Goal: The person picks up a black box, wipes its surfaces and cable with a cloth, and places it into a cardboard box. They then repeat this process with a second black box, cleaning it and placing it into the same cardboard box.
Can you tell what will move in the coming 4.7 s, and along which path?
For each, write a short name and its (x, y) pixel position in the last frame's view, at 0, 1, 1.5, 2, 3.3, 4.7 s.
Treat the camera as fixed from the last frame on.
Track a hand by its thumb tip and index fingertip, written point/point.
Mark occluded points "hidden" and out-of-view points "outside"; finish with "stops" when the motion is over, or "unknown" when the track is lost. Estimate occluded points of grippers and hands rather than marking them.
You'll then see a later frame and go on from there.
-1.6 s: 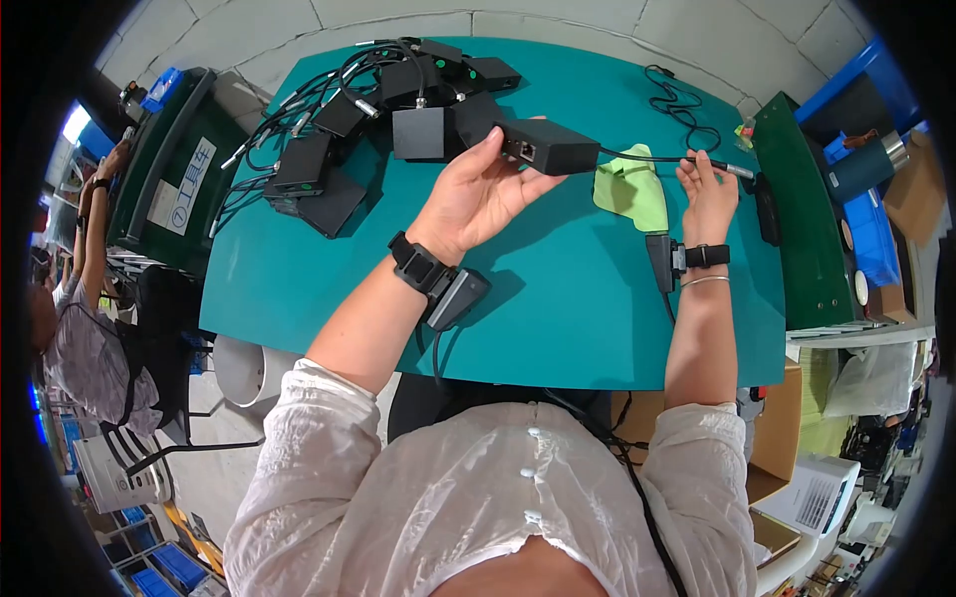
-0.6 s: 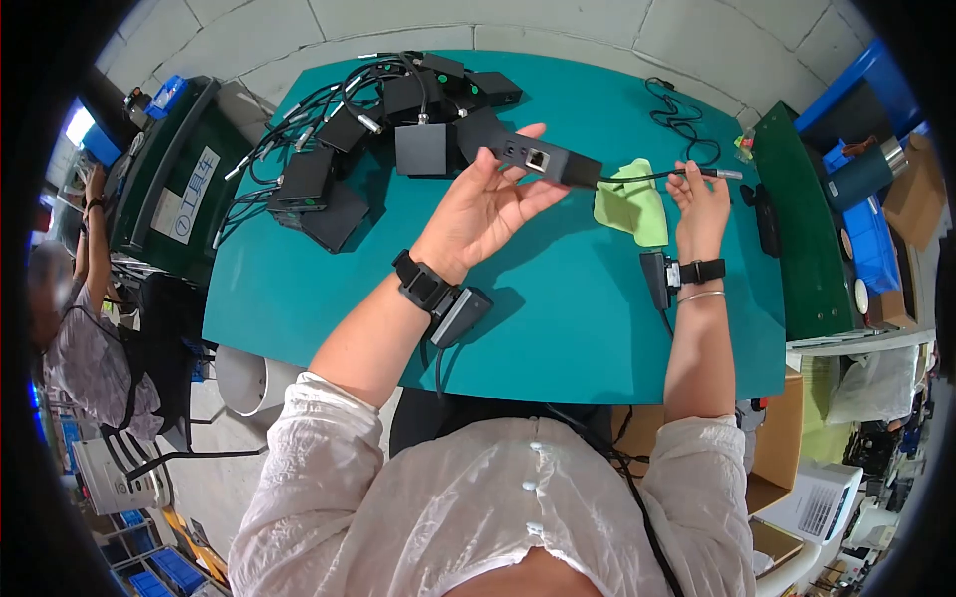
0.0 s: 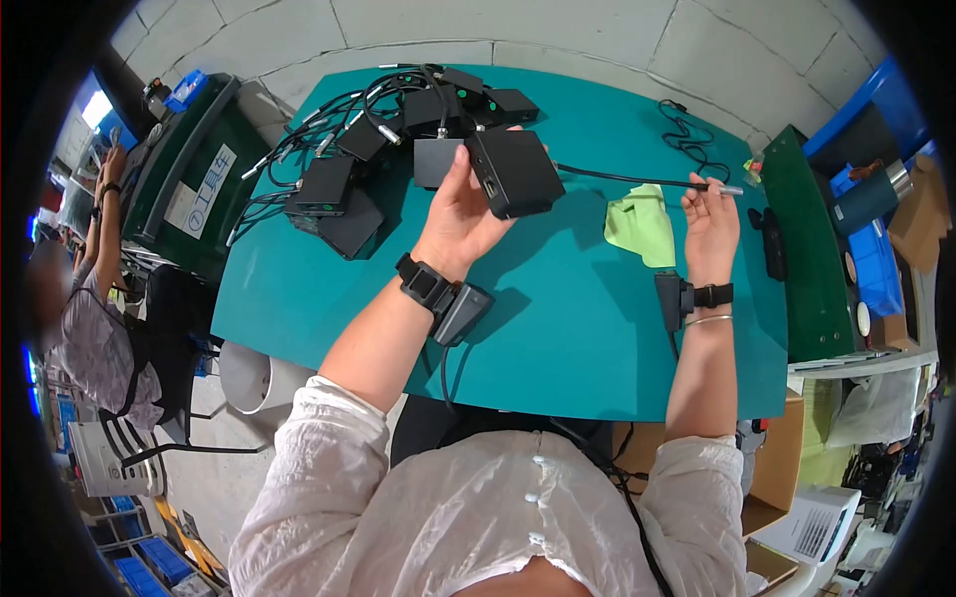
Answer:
black box with cable: (514, 172) (563, 221) (503, 161) (471, 142) (390, 80) hidden
left hand: (455, 141)/(516, 130) (541, 224)/(577, 174) (458, 137)/(521, 145) (447, 136)/(470, 117) (393, 84)/(386, 77) (574, 190)/(579, 194)
right hand: (719, 186)/(710, 178) (719, 185)/(714, 181) (749, 188)/(738, 188) (694, 199)/(680, 178) (717, 195)/(712, 182) (678, 483)/(677, 481)

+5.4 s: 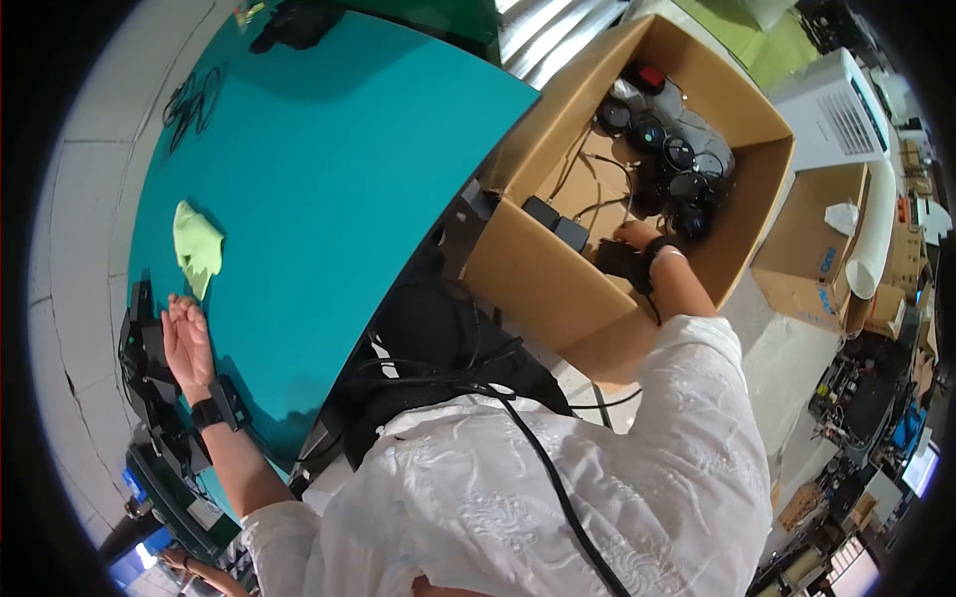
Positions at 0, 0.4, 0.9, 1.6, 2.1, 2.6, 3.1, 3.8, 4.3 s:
black box with cable: (614, 257) (706, 401) (146, 450) (139, 383) (144, 363) (121, 355) (103, 383) (95, 377) (109, 415)
left hand: (164, 316)/(170, 299) (163, 319)/(168, 299) (86, 443)/(80, 408) (91, 407)/(83, 396) (109, 388)/(110, 374) (152, 367)/(91, 356) (96, 398)/(100, 372) (91, 430)/(83, 395) (109, 408)/(100, 383)
right hand: (617, 241)/(614, 240) (759, 276)/(748, 283) (119, 417)/(131, 409) (133, 303)/(146, 307) (103, 354)/(120, 370) (116, 287)/(123, 303) (125, 317)/(125, 308) (143, 322)/(138, 317) (107, 325)/(109, 326)

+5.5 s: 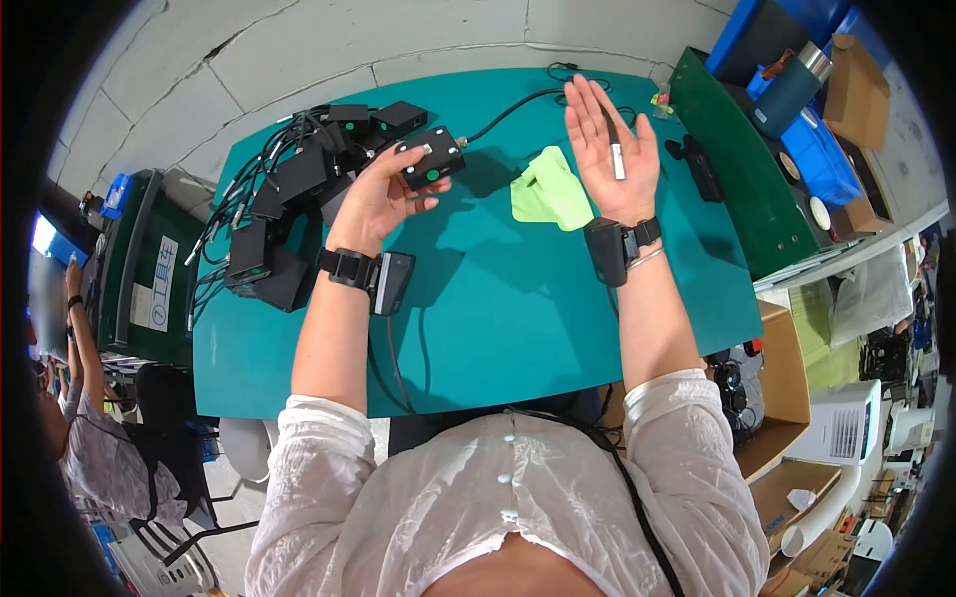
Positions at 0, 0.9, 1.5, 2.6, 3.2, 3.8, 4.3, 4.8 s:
black box with cable: (430, 157) (465, 216) (420, 181) (430, 185) (442, 183) (422, 184) (438, 199) (447, 201)
light green cloth: (548, 191) (548, 191) (535, 195) (402, 218) (403, 206) (455, 190) (466, 191) (446, 183)
left hand: (418, 146)/(429, 148) (473, 192)/(472, 225) (384, 161)/(442, 148) (389, 167)/(436, 178) (393, 174)/(435, 170) (415, 179)/(425, 159) (454, 208)/(446, 172) (463, 219)/(452, 187)
right hand: (639, 115)/(597, 84) (507, 147)/(498, 113) (545, 157)/(547, 133) (449, 236)/(424, 225) (455, 225)/(427, 210) (467, 202)/(459, 165) (476, 192)/(472, 167) (461, 199)/(456, 179)

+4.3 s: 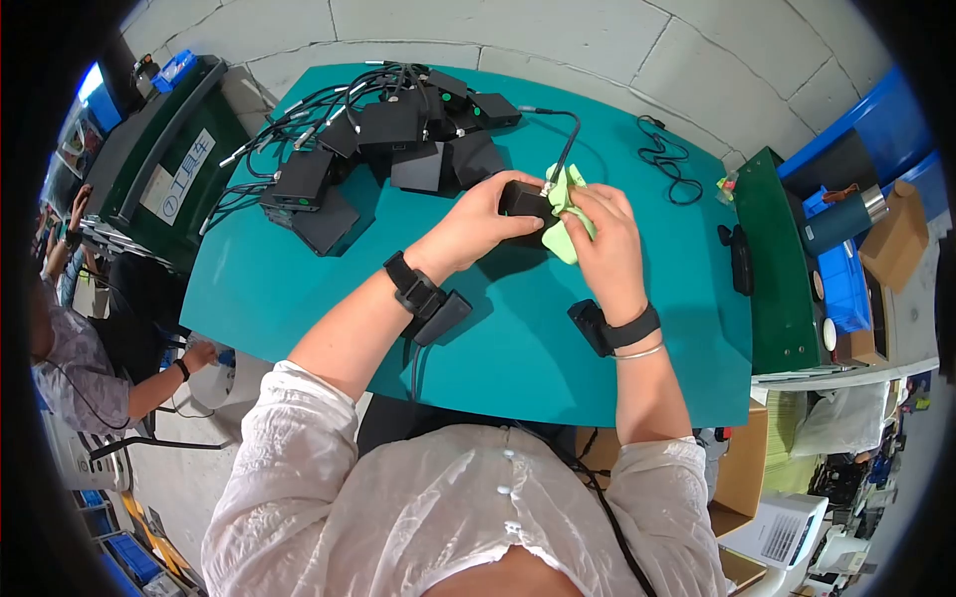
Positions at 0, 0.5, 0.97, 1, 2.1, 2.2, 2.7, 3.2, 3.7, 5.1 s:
black box with cable: (526, 206) (529, 211) (532, 188) (541, 187) (526, 217) (519, 218) (497, 190) (504, 189) (516, 192) (526, 213)
light green cloth: (565, 212) (555, 196) (512, 194) (495, 202) (536, 208) (513, 213) (563, 202) (539, 214) (554, 212) (545, 217)
left hand: (540, 221)/(541, 183) (540, 233)/(537, 199) (494, 158)/(530, 171) (493, 161)/(529, 172) (512, 164)/(553, 187) (502, 161)/(548, 188) (480, 150)/(523, 148) (488, 155)/(521, 160) (506, 175)/(519, 167) (541, 231)/(537, 201)
right hand: (567, 215)/(570, 190) (555, 217)/(557, 196) (524, 233)/(519, 199) (519, 236)/(513, 201) (525, 236)/(536, 206) (518, 247)/(518, 216) (582, 232)/(558, 208) (532, 229)/(550, 184) (567, 210)/(562, 187) (552, 218)/(544, 197)

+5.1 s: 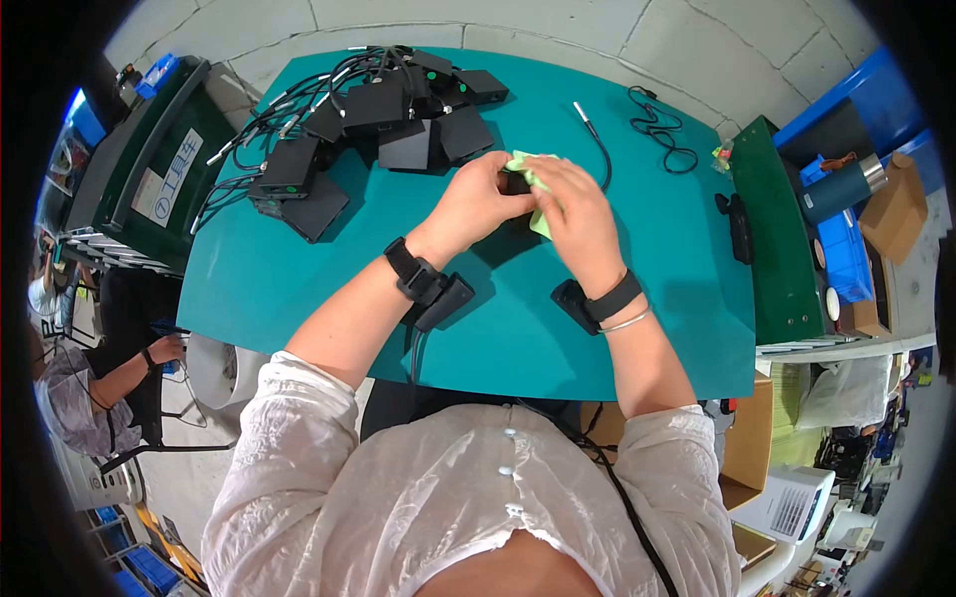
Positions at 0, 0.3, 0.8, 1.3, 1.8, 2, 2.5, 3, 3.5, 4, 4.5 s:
black box with cable: (517, 185) (522, 181) (534, 180) (528, 184) (516, 177) (511, 170) (530, 179) (525, 202) (514, 202) (528, 206) (529, 179)
light green cloth: (536, 188) (549, 191) (589, 178) (568, 212) (550, 188) (561, 191) (586, 169) (570, 204) (529, 189) (555, 197) (579, 191)
left hand: (533, 202)/(527, 173) (529, 197)/(518, 154) (521, 174)/(518, 147) (524, 179)/(523, 167) (503, 153)/(522, 161) (496, 151)/(516, 158) (514, 161)/(531, 160) (537, 201)/(526, 162) (531, 215)/(525, 176) (523, 179)/(528, 169) (516, 156)/(519, 148)
right hand: (542, 188)/(533, 167) (546, 192)/(537, 172) (594, 167)/(594, 158) (561, 172)/(552, 152) (564, 172)/(561, 142) (561, 185)/(551, 159) (589, 173)/(577, 145) (563, 190)/(563, 164) (528, 204)/(526, 171) (558, 187)/(561, 170) (582, 175)/(591, 173)

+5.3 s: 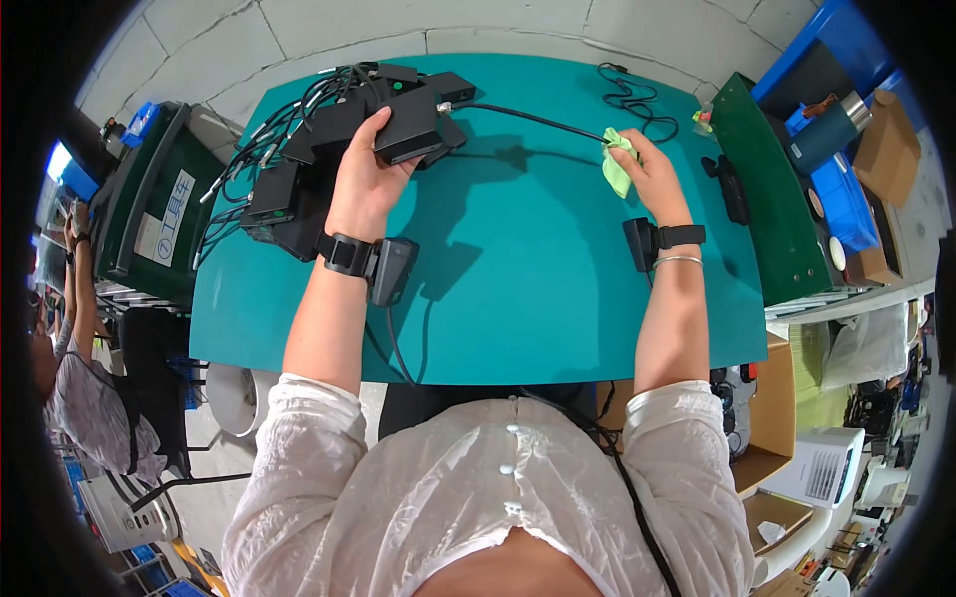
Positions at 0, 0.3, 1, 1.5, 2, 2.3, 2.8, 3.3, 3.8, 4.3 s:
black box with cable: (408, 125) (453, 129) (483, 137) (546, 210) (574, 174) (528, 214) (571, 201) (602, 152) (600, 173) (573, 194)
light green cloth: (617, 161) (647, 150) (616, 153) stops
left hand: (383, 110)/(396, 111) (426, 122)/(439, 121) (477, 150)/(477, 120) (471, 136)/(449, 100) (473, 142)/(494, 156) (461, 131)/(477, 152) (437, 123)/(462, 127) (485, 155)/(507, 173) (467, 143)/(489, 161) (433, 126)/(457, 126)
right hand: (611, 149)/(614, 143) (659, 130)/(641, 137) (590, 132)/(570, 143) (563, 210)/(543, 179) (592, 157)/(580, 136) (539, 184)/(525, 176) (586, 175)/(556, 162) (624, 132)/(606, 121) (620, 146)/(593, 131) (586, 167)/(566, 147)

